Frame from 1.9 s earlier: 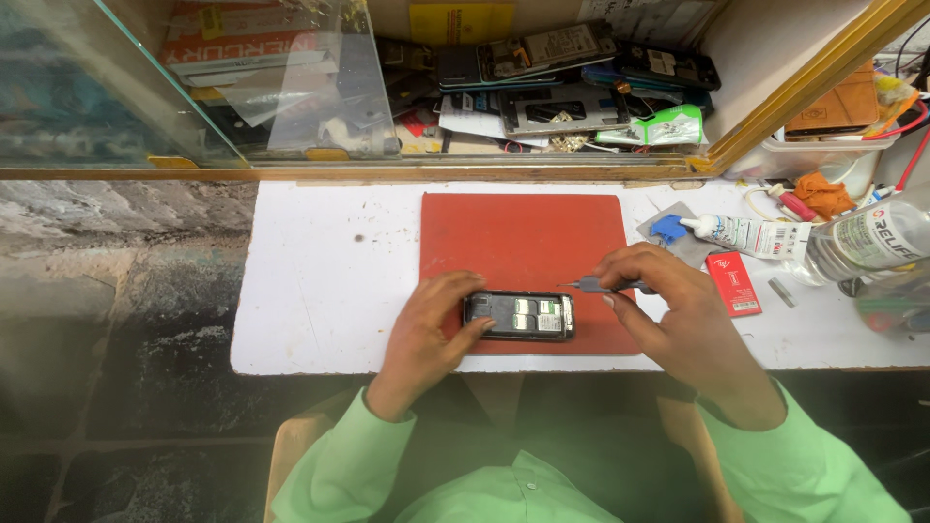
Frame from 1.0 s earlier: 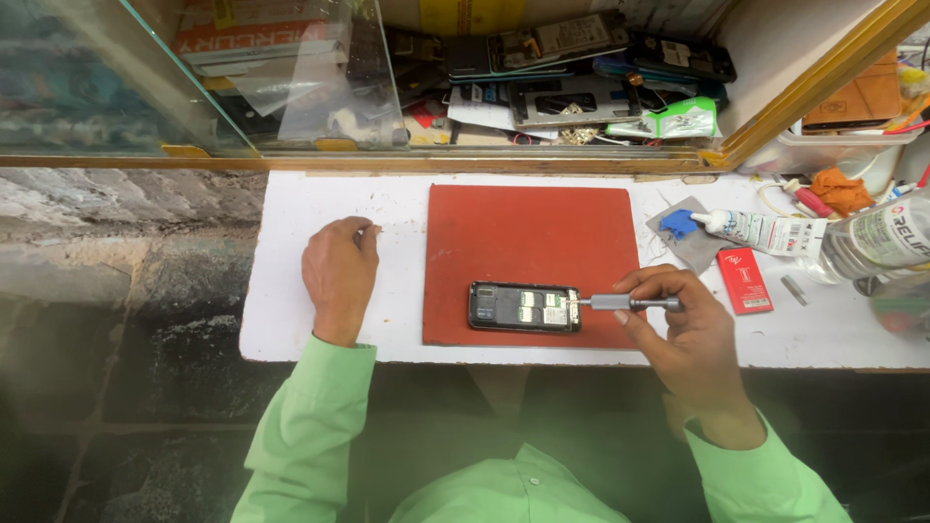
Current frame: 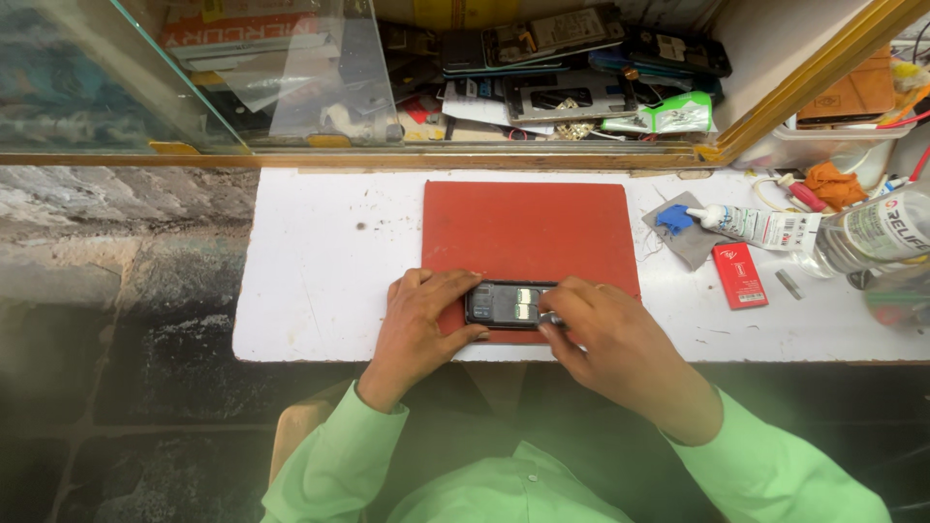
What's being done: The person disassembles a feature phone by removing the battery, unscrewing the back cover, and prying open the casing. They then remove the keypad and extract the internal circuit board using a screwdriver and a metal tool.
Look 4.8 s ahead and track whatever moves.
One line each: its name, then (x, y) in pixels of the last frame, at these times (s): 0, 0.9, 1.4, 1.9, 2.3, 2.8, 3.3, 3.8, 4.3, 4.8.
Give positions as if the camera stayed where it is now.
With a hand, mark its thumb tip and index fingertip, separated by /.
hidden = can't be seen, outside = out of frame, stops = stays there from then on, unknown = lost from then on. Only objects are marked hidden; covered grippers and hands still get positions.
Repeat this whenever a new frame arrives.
grey precision screwdriver: (551, 317) hidden hidden (548, 299) (545, 315) (559, 321) (582, 282) (585, 299) (575, 298) (550, 274)
left hand: (485, 336)/(477, 278) (486, 334)/(476, 277) (486, 335)/(475, 275) (486, 334)/(476, 275) (506, 347)/(507, 298) (533, 323)/(530, 314) (397, 234)/(391, 229) (486, 336)/(470, 275) stops
right hand: (548, 333)/(551, 312) (544, 326)/(535, 308) (535, 329)/(532, 306) (538, 319)/(545, 300) (548, 326)/(548, 312) (579, 334)/(575, 321) (582, 294)/(582, 273) (589, 312)/(591, 292) (582, 315)/(583, 295) (548, 285)/(545, 260)

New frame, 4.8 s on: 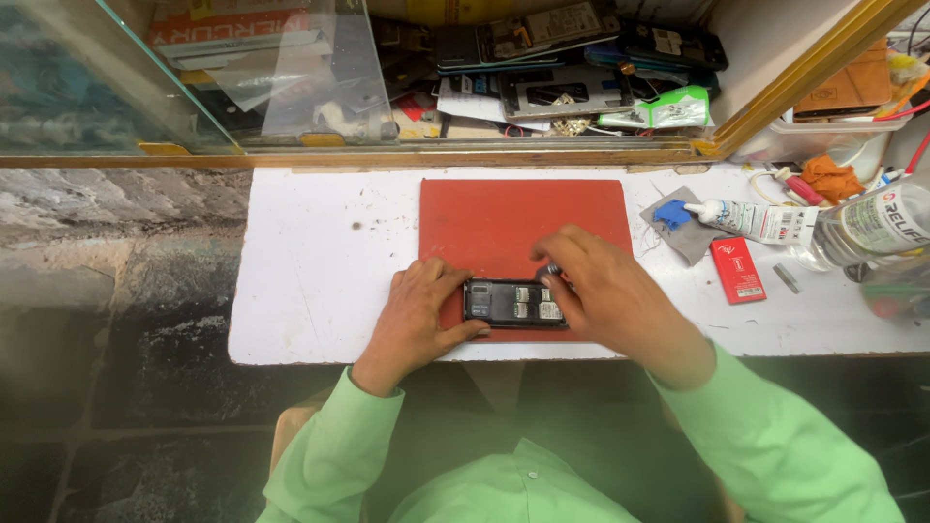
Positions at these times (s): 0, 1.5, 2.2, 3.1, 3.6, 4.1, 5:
black feature phone: (519, 304) (516, 303) (519, 305) (508, 305) (508, 305) (563, 296) (499, 298)
grey precision screwdriver: (549, 272) (541, 264) (556, 274) (561, 308) (504, 319) (483, 316) (478, 301)
left hand: (485, 331)/(470, 277) (485, 332)/(471, 277) (489, 319)/(476, 267) (392, 238)/(379, 224) (417, 264)/(402, 232) (487, 332)/(477, 278) (486, 328)/(470, 284)
right hand: (547, 282)/(544, 257) (526, 274)/(526, 236) (565, 290)/(556, 272) (563, 322)/(566, 307) (510, 334)/(505, 315) (490, 325)/(476, 309) (458, 313)/(460, 293)

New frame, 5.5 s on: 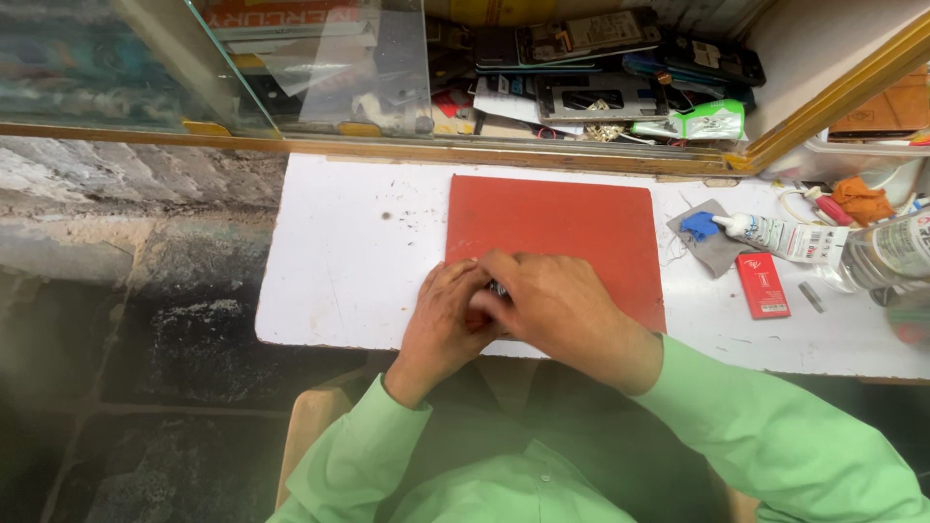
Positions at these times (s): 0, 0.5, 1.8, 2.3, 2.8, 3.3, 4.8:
black feature phone: (494, 293) (495, 298) (519, 300) (513, 310) (520, 311) (516, 312) (526, 306)
grey precision screwdriver: (498, 289) hidden (527, 261) (500, 257) (501, 255) (502, 253) (525, 275)
left hand: (506, 326)/(497, 278) (506, 325)/(497, 274) (429, 226)/(425, 216) (502, 331)/(484, 275) (504, 329)/(488, 278) (503, 330)/(489, 280) (490, 293)/(487, 273)
right hand: (487, 312)/(485, 287) (493, 313)/(493, 286) (524, 274)/(520, 255) (491, 265)/(502, 248) (489, 259)/(490, 243) (485, 264)/(489, 232) (537, 289)/(532, 274)

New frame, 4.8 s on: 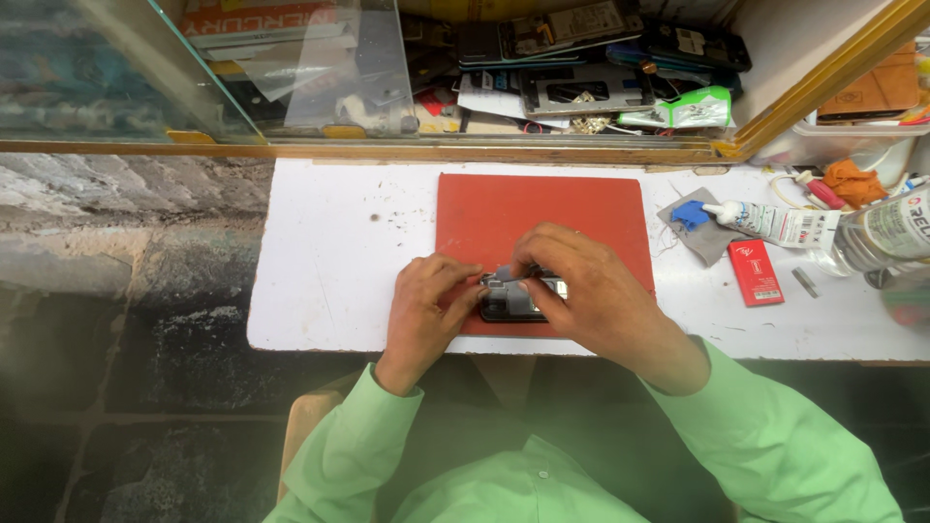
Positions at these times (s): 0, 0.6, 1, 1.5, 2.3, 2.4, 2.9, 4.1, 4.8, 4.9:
black feature phone: (520, 302) (532, 297) (532, 297) (533, 297) (531, 294) (530, 292) (545, 268) (553, 222) stops
grey precision screwdriver: (509, 273) (791, 243) (814, 274) (793, 269) (807, 273) stops
left hand: (483, 291)/(479, 271) (389, 228)/(384, 222) (467, 292)/(448, 244) (498, 330)/(490, 270) (499, 319)/(489, 257) (500, 319)/(490, 256) (553, 299)/(543, 224) (548, 232)/(554, 180) (550, 235)/(541, 186) (555, 240)/(534, 185)
right hand: (527, 286)/(522, 271) (786, 259)/(804, 247) (801, 289)/(819, 286) (785, 288)/(794, 279) (757, 292)/(762, 288) (724, 290)/(730, 283) (546, 305)/(551, 240) (550, 263)/(570, 208) (562, 267)/(572, 217) (577, 264)/(582, 214)

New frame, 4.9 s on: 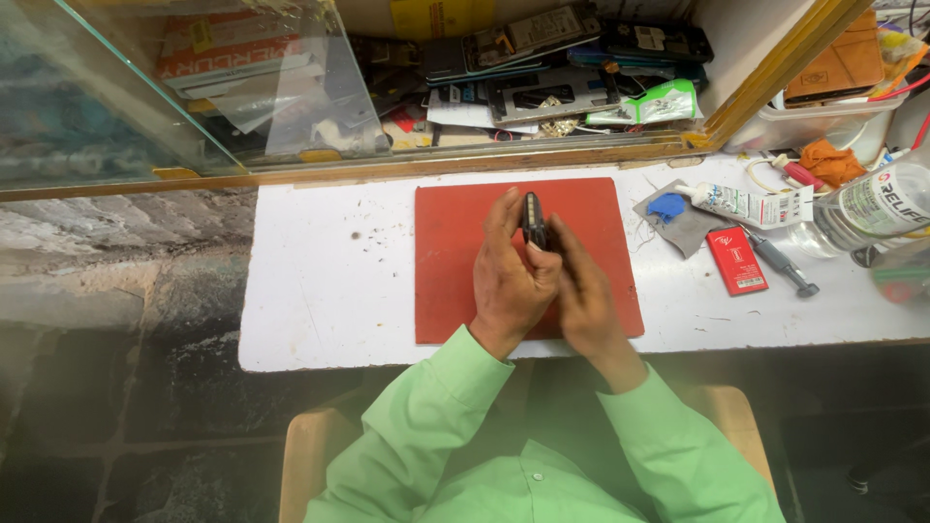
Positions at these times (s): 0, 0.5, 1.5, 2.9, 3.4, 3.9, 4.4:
black feature phone: (535, 224) (570, 246) (572, 267) (546, 274) (539, 248) (530, 253) (519, 249)
left hand: (535, 243)/(508, 192) (578, 267)/(544, 217) (554, 293)/(556, 228) (530, 299)/(542, 241) (516, 223)/(531, 202) (507, 221)/(518, 199) (507, 227)/(504, 196)
right hand: (559, 265)/(561, 216) (562, 281)/(564, 210) (557, 296)/(569, 225) (536, 301)/(550, 233) (626, 261)/(650, 226) (736, 264)/(747, 249) (829, 275)/(838, 260)

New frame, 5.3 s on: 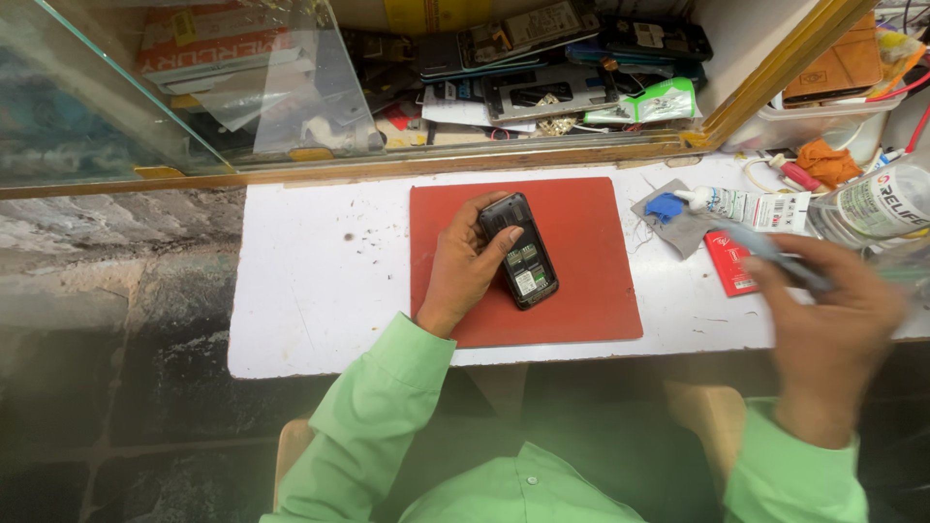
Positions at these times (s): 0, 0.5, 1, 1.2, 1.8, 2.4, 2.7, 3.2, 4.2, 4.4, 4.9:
grey precision screwdriver: (770, 253) (571, 229) (556, 218) (551, 214) (543, 213) (542, 212) (557, 210) (555, 216) (567, 227) (606, 231) (786, 270)
left hand: (517, 233)/(506, 196) (524, 237)/(513, 196) (523, 236)/(511, 197) (522, 235)/(510, 196) (522, 235)/(510, 196) (521, 237)/(507, 198) (523, 238)/(509, 197) (522, 238)/(509, 197) (525, 239)/(511, 197) (516, 235)/(508, 200) (482, 223)/(499, 198)
right hand: (750, 266)/(777, 248) (575, 239)/(578, 213) (558, 224)/(565, 197) (553, 217)/(564, 208) (556, 230)/(555, 221) (534, 220)/(550, 199) (544, 221)/(561, 181) (544, 228)/(557, 194) (576, 240)/(577, 225) (617, 248)/(625, 228) (778, 282)/(798, 266)

